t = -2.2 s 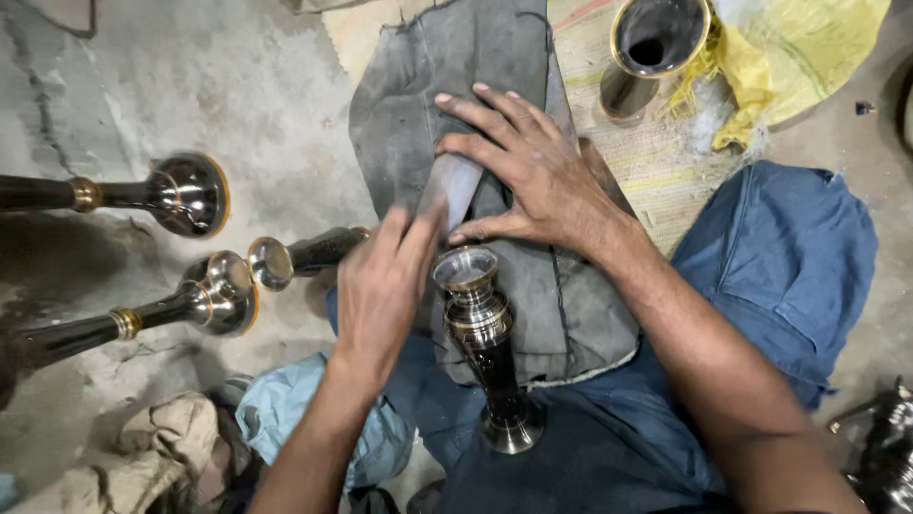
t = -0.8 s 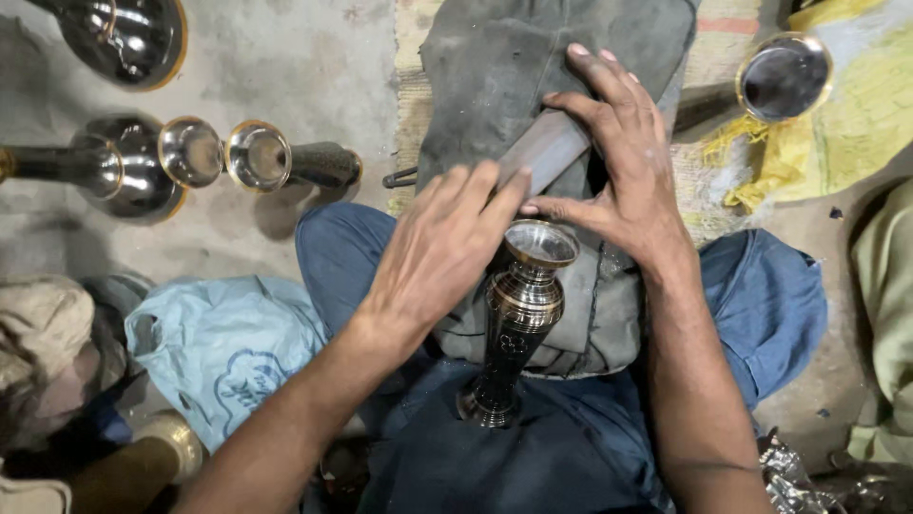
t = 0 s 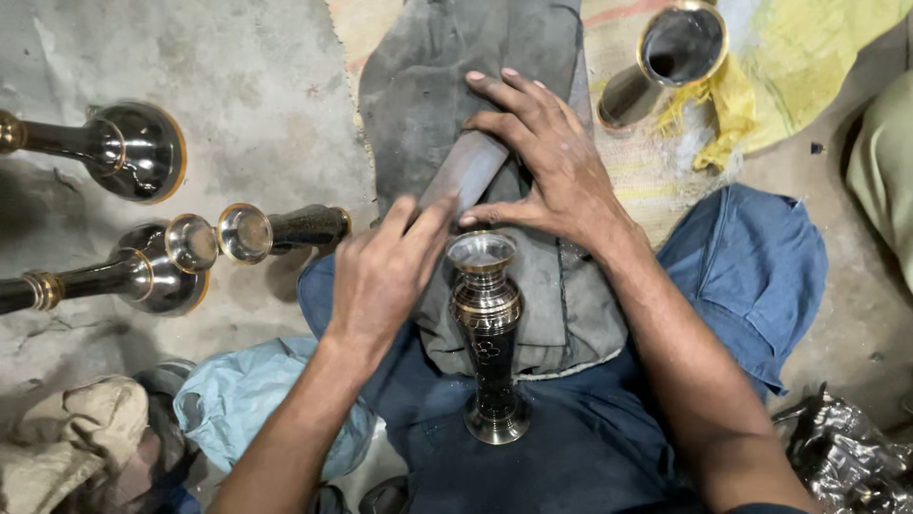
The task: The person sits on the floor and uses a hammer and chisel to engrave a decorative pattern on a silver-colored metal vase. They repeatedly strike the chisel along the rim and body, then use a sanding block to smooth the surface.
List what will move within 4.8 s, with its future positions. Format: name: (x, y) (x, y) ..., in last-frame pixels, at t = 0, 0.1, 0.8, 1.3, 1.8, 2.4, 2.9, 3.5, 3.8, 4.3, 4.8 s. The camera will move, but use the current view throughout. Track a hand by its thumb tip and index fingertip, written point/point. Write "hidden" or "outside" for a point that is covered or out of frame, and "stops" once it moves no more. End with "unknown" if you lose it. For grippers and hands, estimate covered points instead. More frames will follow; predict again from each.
left hand: (440, 232)/(444, 201) (435, 234)/(440, 204) (443, 226)/(444, 199) (453, 224)/(451, 196) (446, 229)/(444, 204) (451, 214)/(447, 191) (450, 214)/(446, 194) (455, 203)/(448, 183) (448, 218)/(443, 194) (453, 205)/(449, 185) (445, 213)/(442, 194)

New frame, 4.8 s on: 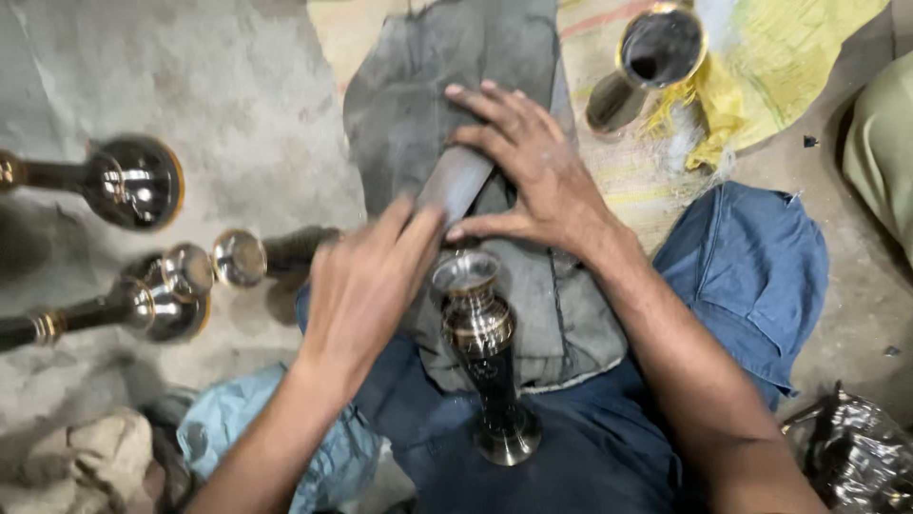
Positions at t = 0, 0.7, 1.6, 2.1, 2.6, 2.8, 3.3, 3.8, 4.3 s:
left hand: (439, 228)/(434, 208) (452, 218)/(441, 201) (445, 220)/(436, 203) (456, 209)/(445, 194) (455, 217)/(445, 195) (450, 223)/(442, 198) (456, 212)/(448, 193) (469, 173)/(474, 146) (441, 285)/(445, 270)
right hand: (452, 240)/(457, 140) (460, 236)/(462, 136) (458, 235)/(462, 136) (462, 236)/(461, 137) (457, 237)/(460, 139) (457, 237)/(459, 140) (459, 239)/(459, 140) (468, 227)/(484, 75) (464, 288)/(453, 250)

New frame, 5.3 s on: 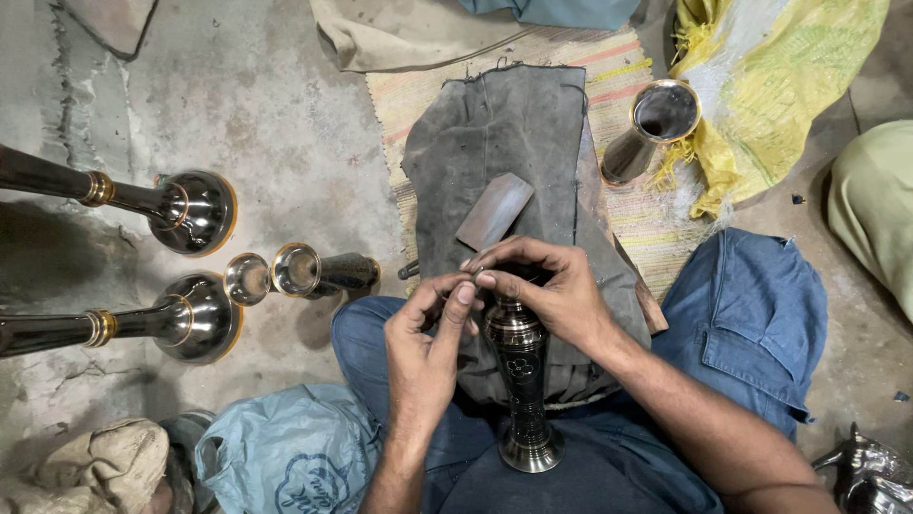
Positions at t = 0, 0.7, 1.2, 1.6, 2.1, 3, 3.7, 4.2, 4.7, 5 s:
small thin metal chisel: (469, 278) (470, 272) (480, 267) (475, 217) (465, 228) (445, 248) (451, 240) hidden hidden hidden
left hand: (468, 290)/(474, 280) (467, 291)/(461, 273) (472, 284)/(469, 260) (464, 236)/(464, 211) (450, 252)/(462, 221) (443, 265)/(468, 223) (449, 262)/(473, 221) (455, 251)/(473, 218) (473, 234)/(474, 215) (472, 233)/(474, 213)
right hand: (488, 280)/(479, 268) (491, 279)/(480, 267) (500, 268)/(492, 253) (511, 212)/(514, 164) (474, 266)/(490, 173) stops

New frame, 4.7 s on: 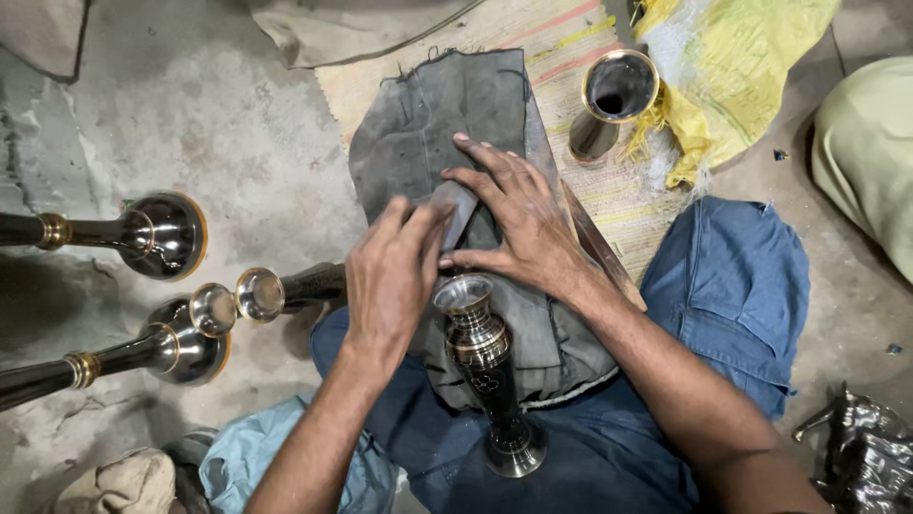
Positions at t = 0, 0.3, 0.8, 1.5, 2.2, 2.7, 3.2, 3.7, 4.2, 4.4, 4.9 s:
left hand: (438, 235)/(437, 215) (439, 232)/(438, 211) (431, 248)/(441, 213) (425, 253)/(438, 214) (417, 260)/(429, 225) (426, 248)/(435, 214) (427, 237)/(437, 205) (430, 246)/(438, 212) (427, 260)/(436, 227) (439, 237)/(447, 202) (435, 254)/(442, 220)

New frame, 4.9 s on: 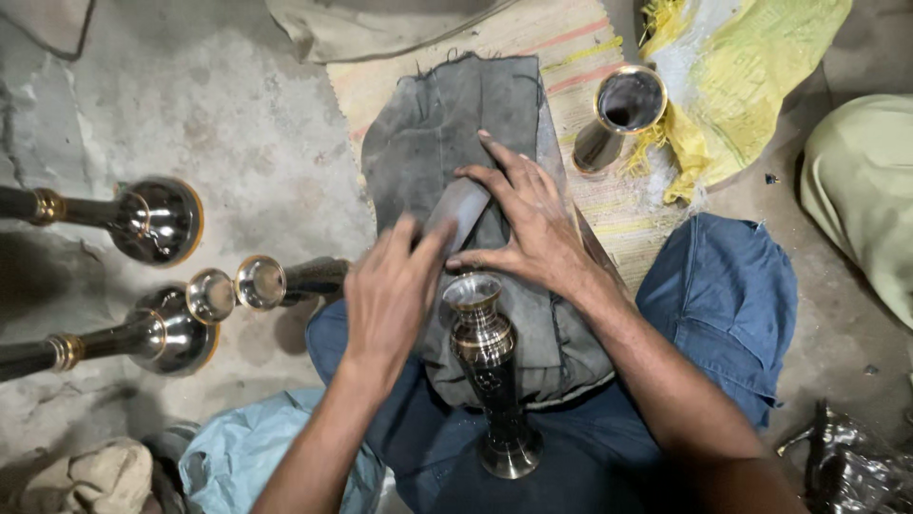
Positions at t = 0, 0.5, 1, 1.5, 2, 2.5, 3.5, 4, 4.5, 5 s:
left hand: (438, 253)/(448, 220) (436, 256)/(445, 222) (439, 245)/(447, 213) (440, 248)/(447, 216) (428, 265)/(438, 229) (435, 235)/(439, 212) (440, 244)/(446, 206) (434, 249)/(446, 217) (420, 266)/(429, 233) (419, 270)/(426, 240)

